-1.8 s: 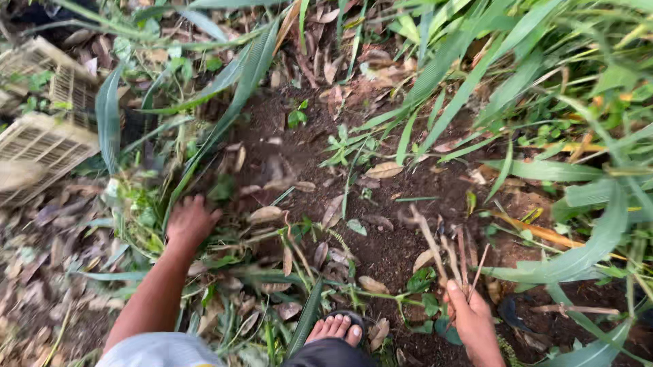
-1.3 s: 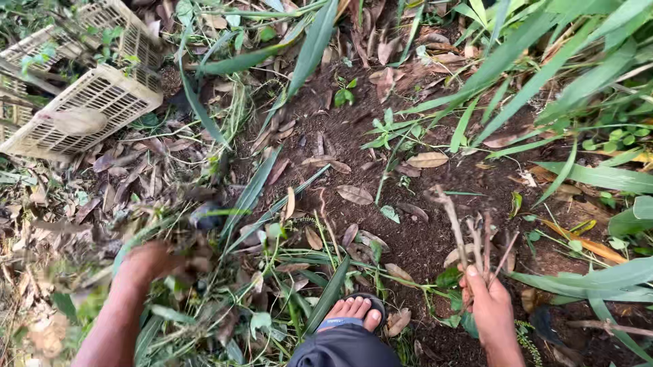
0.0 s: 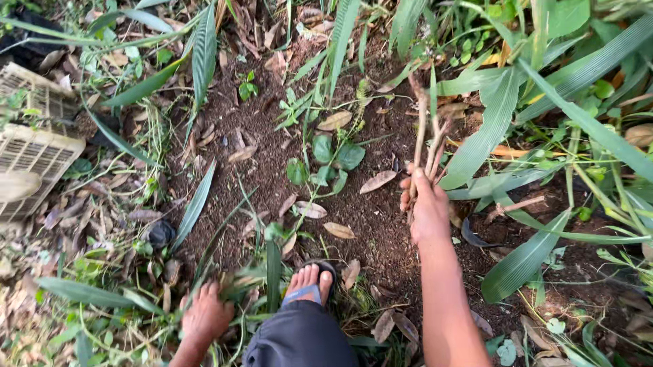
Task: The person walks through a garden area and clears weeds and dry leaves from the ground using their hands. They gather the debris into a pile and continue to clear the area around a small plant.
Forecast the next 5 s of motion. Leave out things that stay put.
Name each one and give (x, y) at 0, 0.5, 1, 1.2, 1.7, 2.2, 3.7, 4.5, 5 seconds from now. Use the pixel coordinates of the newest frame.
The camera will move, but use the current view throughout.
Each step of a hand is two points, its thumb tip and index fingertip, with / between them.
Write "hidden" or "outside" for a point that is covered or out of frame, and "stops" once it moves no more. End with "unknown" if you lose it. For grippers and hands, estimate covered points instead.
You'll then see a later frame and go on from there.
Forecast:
bundle of dry sticks: (426, 148) (430, 85) (386, 142) (365, 135) (370, 163) (359, 127) (362, 106) (360, 107) (362, 118)
long grass stalk with broad leaves: (189, 29) (189, 29) (189, 29) (189, 29) (189, 29) (198, 62) (276, 54) (254, 17) (254, 18)
clump of cut grass and weeds: (219, 291) outside hidden hidden hidden hidden hidden hidden hidden
left hand: (231, 305)/(218, 283) (322, 273)/(322, 251) (229, 271)/(228, 260) (274, 151)/(271, 133) (297, 53)/(272, 7) (233, 39)/(232, 46) (303, 40)/(298, 51) outside outside
right hand: (419, 172)/(407, 169) (423, 125)/(408, 124) (380, 162)/(376, 164) (365, 163)/(363, 164) (367, 186)/(369, 187) (356, 156)/(356, 159) (355, 131)/(354, 140) (357, 124)/(366, 127) (360, 137)/(371, 137)

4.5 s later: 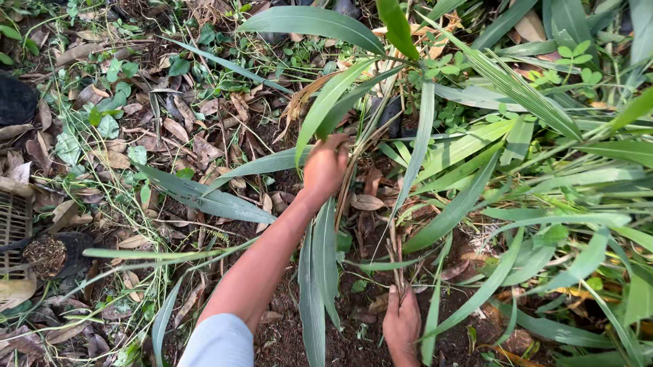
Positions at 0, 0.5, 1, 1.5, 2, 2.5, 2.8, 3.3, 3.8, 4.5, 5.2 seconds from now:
bundle of dry sticks: (397, 265) (392, 270) (383, 275) (385, 263) (386, 258) (319, 246) (318, 251) (324, 256) (325, 250) (305, 237) (331, 191)
long grass stalk with broad leaves: (332, 194) (331, 194) (331, 194) (232, 175) (229, 195) (295, 248) (263, 269) stops
leafy vine weed: (219, 76) (219, 76) (220, 97) (134, 201) (153, 174) (220, 191) (181, 167) (195, 167) (21, 148) (201, 237) (153, 226)
short brown twig: hidden hidden hidden hidden hidden hidden hidden hidden hidden (245, 243) (295, 192)
left hand: (347, 144)/(346, 135) (360, 99)/(357, 71) (259, 142)/(258, 135) (137, 239)/(131, 251) (214, 223)/(203, 215) (308, 294)/(307, 278) (180, 208)/(180, 202) (206, 183)/(203, 177) (60, 192)/(50, 186) (271, 273)/(268, 265) (108, 223)/(93, 198)
right hand: (394, 288)/(399, 286) (391, 297)/(399, 293) (385, 303)/(396, 298) (385, 295)/(396, 285) (385, 287)/(396, 278) (343, 279)/(347, 263) (332, 279)/(338, 261) (338, 284)/(345, 266) (338, 278)/(342, 263) (299, 281)/(295, 272) (328, 222)/(332, 211)

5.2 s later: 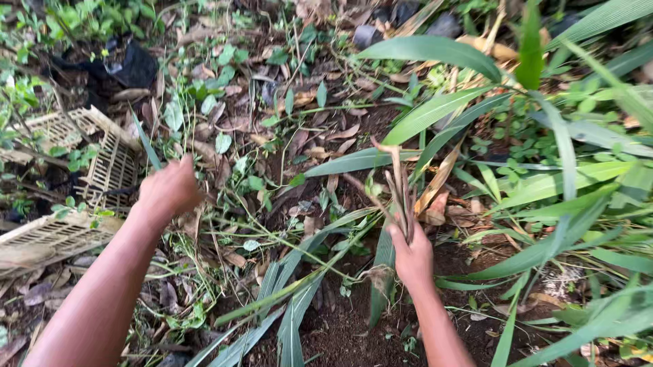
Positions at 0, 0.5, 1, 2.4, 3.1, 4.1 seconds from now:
bundle of dry sticks: (401, 199) (369, 206) (366, 224) (369, 192) (369, 199) (446, 308)
thin dry stick: (299, 61) (299, 61) (292, 44) (252, 144) (269, 96) hidden
left hand: (197, 188)/(189, 164) (286, 83)/(288, 74) (293, 68)/(289, 63) (262, 169)/(260, 166) (282, 116)/(276, 115) (429, 338)/(440, 322)
right hand: (393, 229)/(398, 219) (377, 234)/(387, 219) (378, 252)/(390, 233) (377, 226)/(388, 211) (377, 229)/(387, 213) (442, 366)/(462, 355)

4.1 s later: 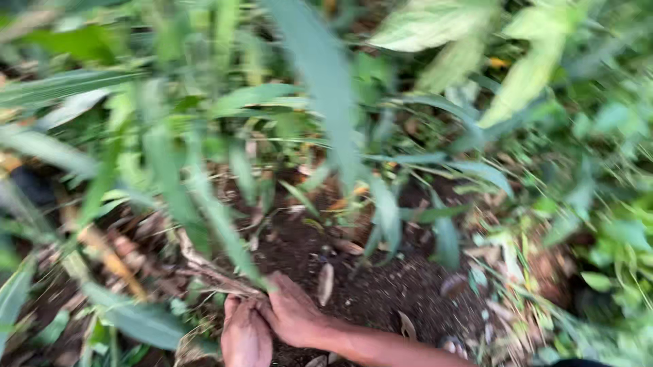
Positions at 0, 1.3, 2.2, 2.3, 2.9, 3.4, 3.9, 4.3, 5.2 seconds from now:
bundle of dry sticks: (222, 277) (489, 311) (460, 304) (462, 308) (453, 319) (488, 327) (505, 349) (488, 304) (498, 294)
left hand: (248, 298)/(243, 279) (331, 235)/(318, 229) (462, 332)/(452, 321) (469, 324)/(461, 320) (467, 329)/(464, 328) (506, 341)/(499, 342) outside/(513, 365) (494, 325)/(491, 316) (498, 312)/(497, 306)
right hand: (260, 307)/(260, 281) (486, 335)/(480, 327) (481, 345)/(477, 328) (480, 358)/(472, 336) outside outside outside outside outside

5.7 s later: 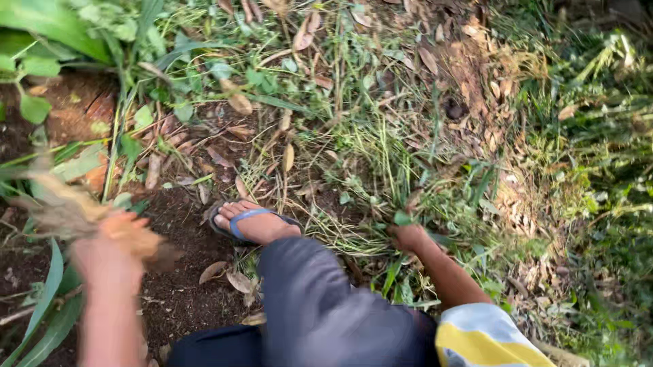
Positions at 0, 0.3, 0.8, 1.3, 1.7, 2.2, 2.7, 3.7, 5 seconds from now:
bundle of dry sticks: (92, 219) (89, 216) (84, 209) (248, 162) (267, 168) (200, 223) (294, 195) (250, 192) (214, 186)
tangle of cut green stems: (393, 178) (384, 184) (382, 177) (350, 160) (337, 208) (337, 208) (337, 208) (337, 201) (332, 223)
right hand: (397, 243)/(392, 232) (386, 226)/(396, 208) (373, 212)/(381, 204) (344, 148)/(345, 144) (287, 136)/(284, 129) (348, 172)/(357, 175) (314, 209)/(311, 199) (346, 183)/(353, 172) (346, 231)/(345, 226)

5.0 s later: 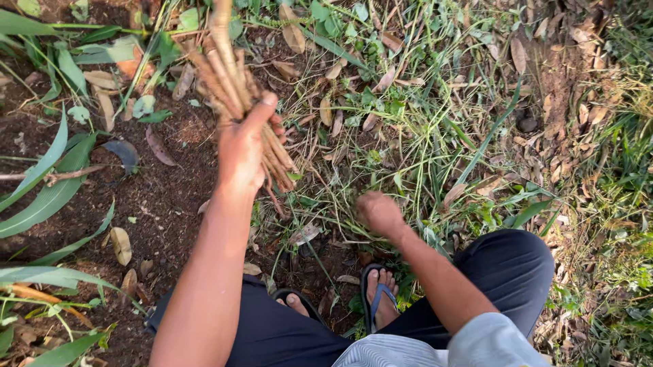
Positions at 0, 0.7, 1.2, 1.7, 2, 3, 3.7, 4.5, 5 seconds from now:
bundle of dry sticks: (243, 107) (345, 133) (316, 125) (300, 109) (245, 97) (240, 115) (249, 129) (313, 142) (366, 171)
tangle of cut green stems: (362, 183) (362, 183) (362, 183) (362, 183) (361, 177) (456, 176) (464, 162) (480, 169) (494, 154)
left hand: (272, 99)/(265, 93) (348, 163)/(341, 153) (339, 140)/(336, 130) (330, 129)/(324, 110) (279, 109)/(257, 75) (271, 128)/(257, 107) (278, 144)/(265, 126) (332, 165)/(326, 163) (384, 188)/(378, 180)
right hand: (365, 211)/(366, 206) (375, 152)/(376, 142) (336, 166)/(337, 168) (334, 162)/(339, 155) (345, 199)/(351, 197) (504, 195)/(517, 198) (421, 244)/(424, 243) (504, 203)/(510, 207) (399, 187)/(392, 196)

